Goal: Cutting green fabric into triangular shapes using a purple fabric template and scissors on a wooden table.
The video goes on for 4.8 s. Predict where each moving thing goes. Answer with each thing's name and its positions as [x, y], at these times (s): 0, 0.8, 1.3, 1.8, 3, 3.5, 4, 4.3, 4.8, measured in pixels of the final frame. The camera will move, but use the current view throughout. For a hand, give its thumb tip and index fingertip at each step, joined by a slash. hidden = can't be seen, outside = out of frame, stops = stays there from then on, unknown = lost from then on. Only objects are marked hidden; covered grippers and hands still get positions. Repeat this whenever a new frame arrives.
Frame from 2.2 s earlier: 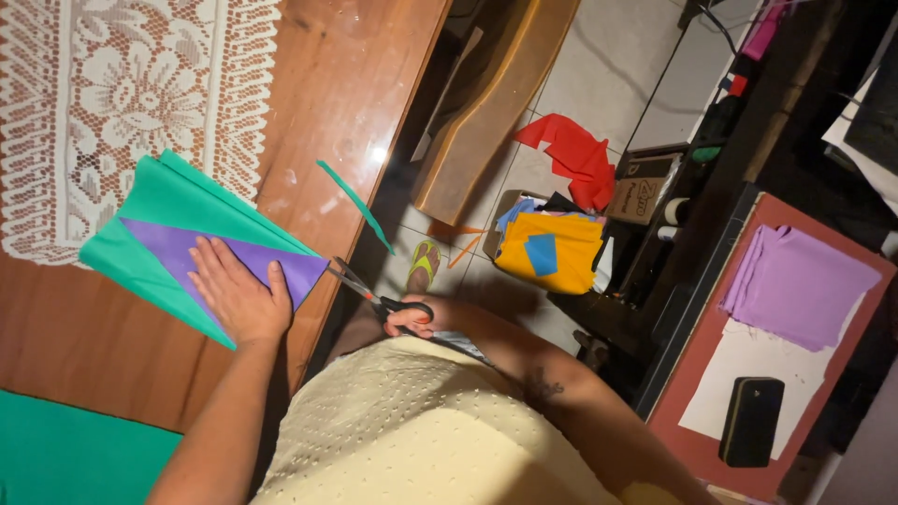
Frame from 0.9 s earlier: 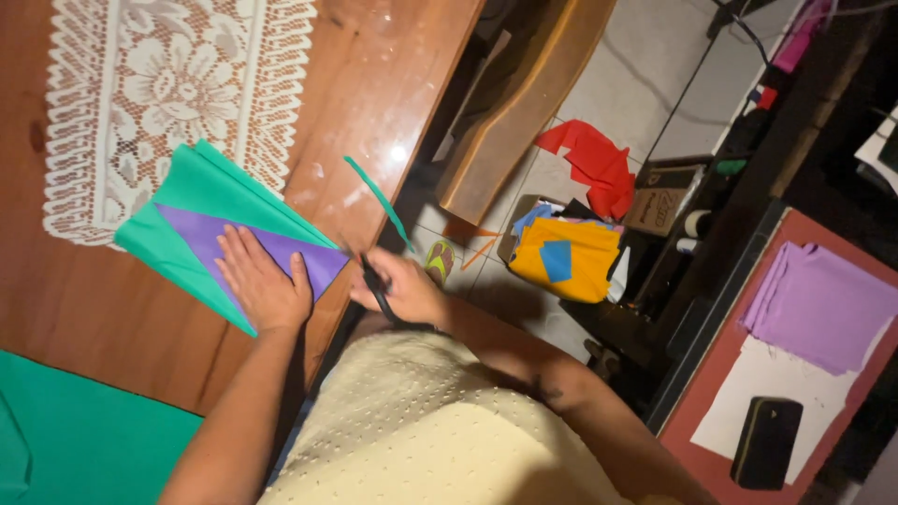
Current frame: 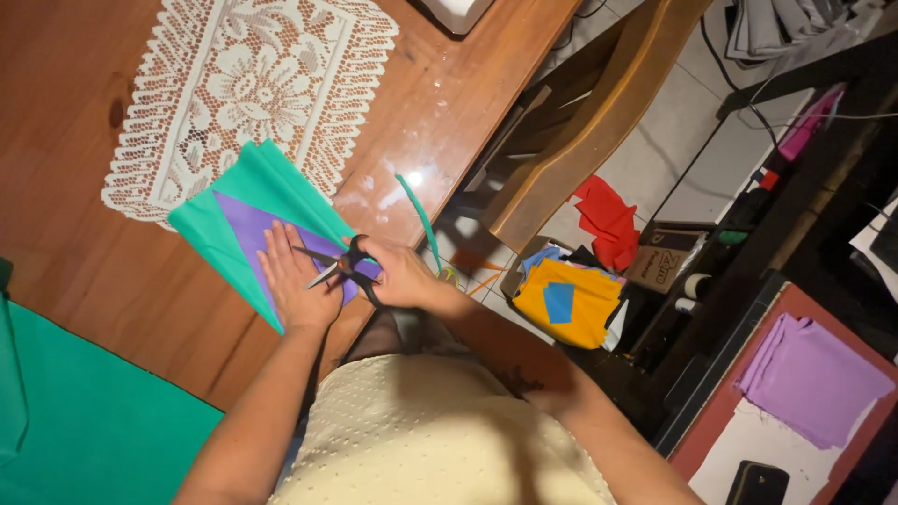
black-handled scissors: [345, 264] [352, 282] [355, 291] [361, 275] [398, 302] [402, 296] [396, 289] [395, 287] [392, 296]
left hand: [339, 263]/[289, 225] [336, 259]/[289, 225] [335, 257]/[288, 225] [334, 258]/[288, 225] [354, 261]/[296, 223] [360, 265]/[295, 225] [360, 265]/[295, 224] [350, 261]/[297, 224] [341, 266]/[309, 229]
right hand: [352, 287]/[353, 252] [370, 285]/[356, 260] [370, 279]/[369, 271] [364, 277]/[376, 262] [405, 315]/[394, 340] [414, 300]/[415, 326] [407, 294]/[406, 323] [402, 297]/[406, 319] [395, 306]/[399, 322]

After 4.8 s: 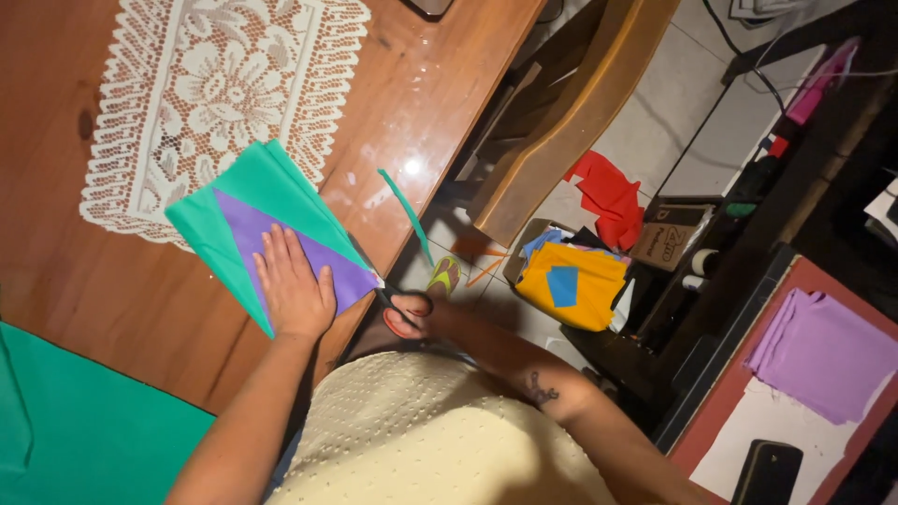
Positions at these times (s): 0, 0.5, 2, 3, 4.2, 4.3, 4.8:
black-handled scissors: [386, 292] [376, 273] [334, 218] [461, 307] [409, 296] stops
left hand: [328, 267]/[291, 230] [329, 266]/[290, 228] [337, 271]/[302, 229] [339, 266]/[300, 225] [363, 277]/[299, 223] stops
right hand: [390, 302]/[395, 318] [383, 280]/[381, 295] [336, 215]/[345, 249] [459, 331]/[467, 330] [407, 334]/[441, 331] stops

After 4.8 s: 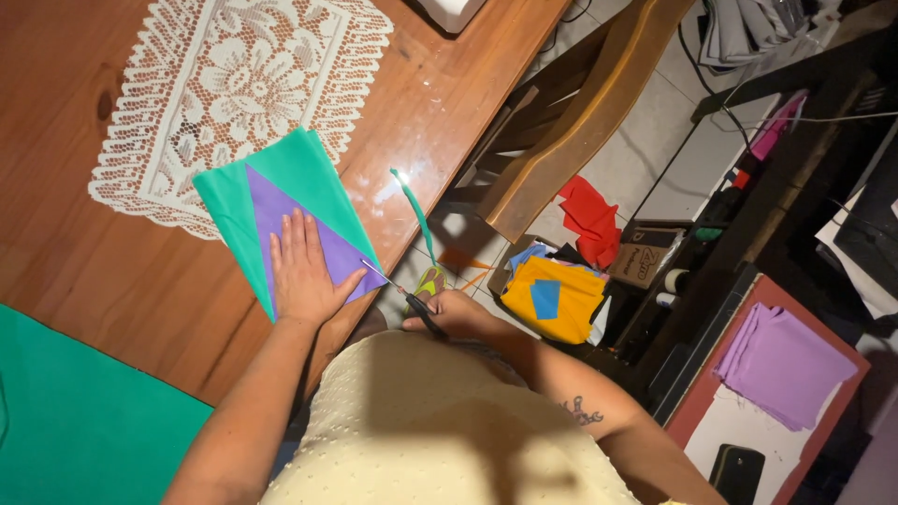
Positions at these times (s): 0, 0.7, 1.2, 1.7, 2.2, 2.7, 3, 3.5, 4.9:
black-handled scissors: [407, 295] [400, 289] [390, 280] [382, 273] [378, 273] [375, 270] [370, 265] [359, 256] [318, 227]
left hand: [368, 272]/[310, 216] [370, 274]/[311, 215] [370, 278]/[306, 217] [371, 279]/[303, 217] [373, 282]/[304, 216] [372, 283]/[304, 217] [372, 285]/[305, 218] [358, 288]/[305, 219] [363, 289]/[302, 221]
right hand: [406, 330]/[435, 331] [404, 318]/[423, 325] [397, 312]/[416, 317] [394, 301]/[404, 304] [385, 297]/[395, 303] [380, 291]/[390, 297] [367, 287]/[383, 289] [359, 276]/[379, 281] [315, 249]/[337, 272]

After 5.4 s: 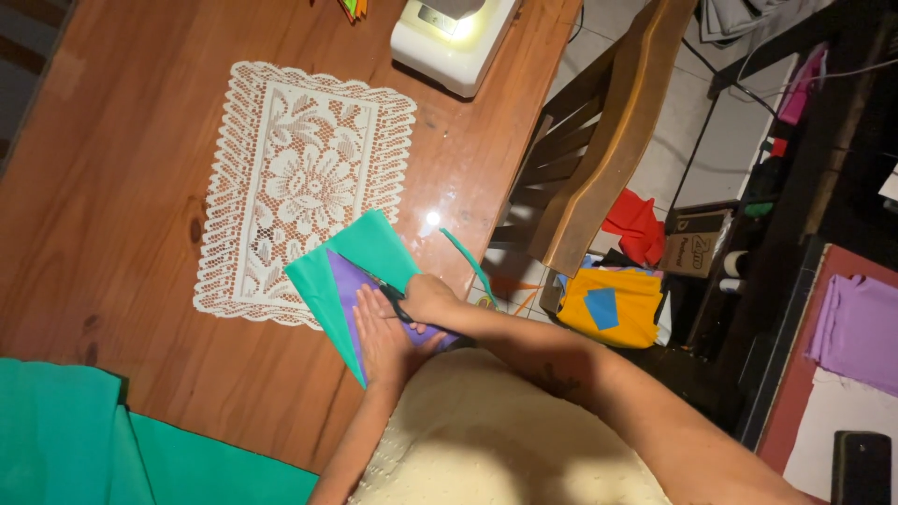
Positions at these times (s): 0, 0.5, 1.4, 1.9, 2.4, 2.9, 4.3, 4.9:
black-handled scissors: [384, 289] [376, 285] [437, 276] [377, 284] [380, 299] [382, 325] [463, 338] [460, 338]
purple triangular fabric template: [379, 314] [379, 314] [379, 314] [361, 321] [342, 338] [318, 370] [331, 363] [331, 363]
folded green fabric: [361, 288] [361, 288] [361, 288] [362, 278] [365, 295] [344, 328] [355, 332] [355, 332]
wide green triangular offcut: hidden [381, 249] [434, 224] [442, 228] stops
left hand: [441, 339]/[376, 289] [445, 340]/[380, 290] [435, 320]/[382, 288] [392, 370]/[391, 306] [393, 329]/[370, 311] [346, 335]/[300, 329] [352, 327]/[304, 329] [355, 327]/[306, 327]
right hand: [391, 309]/[408, 325] [377, 300]/[395, 316] [453, 301]/[467, 295] [402, 279]/[384, 267] [409, 306]/[399, 292] [400, 337]/[392, 324] [479, 357]/[491, 356] [474, 358]/[493, 352]

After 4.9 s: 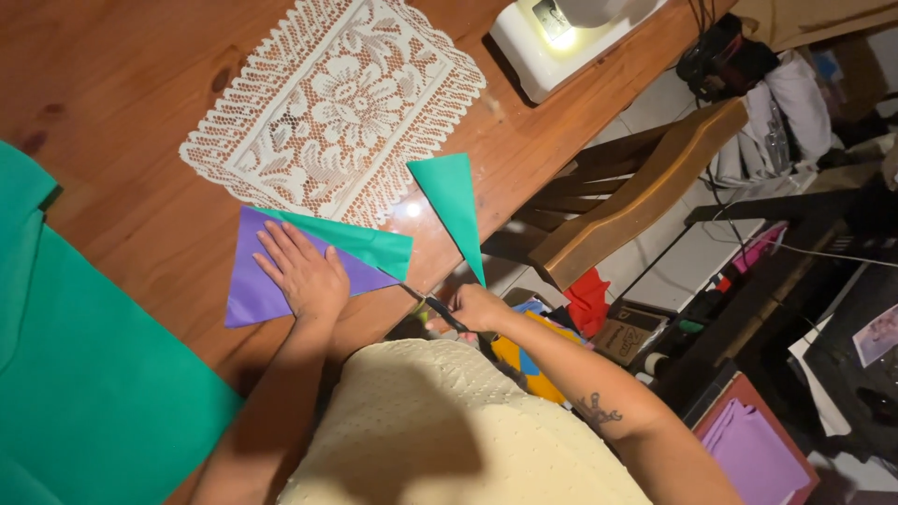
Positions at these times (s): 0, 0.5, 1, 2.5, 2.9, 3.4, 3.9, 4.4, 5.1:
black-handled scissors: [429, 303] [418, 298] [403, 291] [378, 281] [384, 285] [371, 275] [361, 268] [351, 264] [345, 254]
left hand: [330, 249]/[286, 223] [332, 250]/[290, 222] [333, 250]/[290, 222] [295, 242]/[263, 213] [295, 242]/[262, 212] [300, 244]/[268, 214] [304, 243]/[273, 215] [311, 248]/[280, 219] [321, 249]/[288, 224]
right hand: [435, 327]/[453, 329] [415, 322]/[440, 324] [401, 315]/[424, 320] [382, 299]/[390, 314] [370, 308]/[396, 315] [368, 291]/[386, 307] [360, 288]/[381, 289] [353, 284]/[374, 286] [348, 276]/[368, 282]

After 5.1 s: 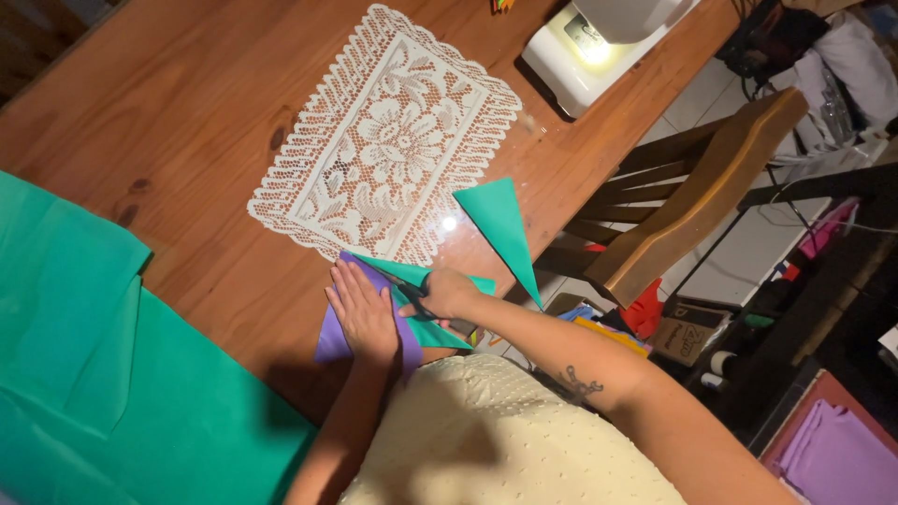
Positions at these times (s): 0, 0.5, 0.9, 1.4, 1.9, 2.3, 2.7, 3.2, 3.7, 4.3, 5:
black-handled scissors: [407, 288] [400, 285] [399, 282] [397, 278] [457, 227] [526, 331] [503, 300] [472, 216] stops
purple triangular fabric template: [361, 318] [361, 318] [361, 318] [361, 318] [361, 318] [361, 318] [361, 318] [361, 318] [346, 288] [349, 285] [336, 273]
folded green fabric: [387, 304] [387, 304] [387, 304] [387, 304] [387, 304] [387, 304] [387, 304] [387, 304] [369, 283] [383, 286] [390, 285]
wide green triangular offcut: [501, 226] [501, 226] [501, 226] [501, 226] [500, 208] [545, 308] hidden hidden hidden hidden hidden
narrow green triangular offcut: hidden [452, 272] [452, 272] [452, 272] [454, 263] [528, 318] hidden hidden hidden hidden hidden
left hand: [385, 285]/[353, 265] [387, 289]/[356, 264] [387, 290]/[358, 264] [387, 289]/[360, 262] [381, 282]/[355, 255] [368, 262]/[346, 232] [373, 253]/[349, 222] [396, 272]/[361, 251] [399, 272]/[360, 273] [368, 281]/[369, 283] [373, 282]/[369, 284]
right hand: [414, 309]/[432, 313] [409, 305]/[429, 298] [409, 300]/[428, 293] [401, 293]/[416, 299] [451, 258]/[481, 217] [554, 349]/[553, 323] [517, 327]/[529, 291] [492, 236]/[501, 213] [398, 306]/[394, 290] [387, 293]/[380, 277] [393, 273]/[396, 275]

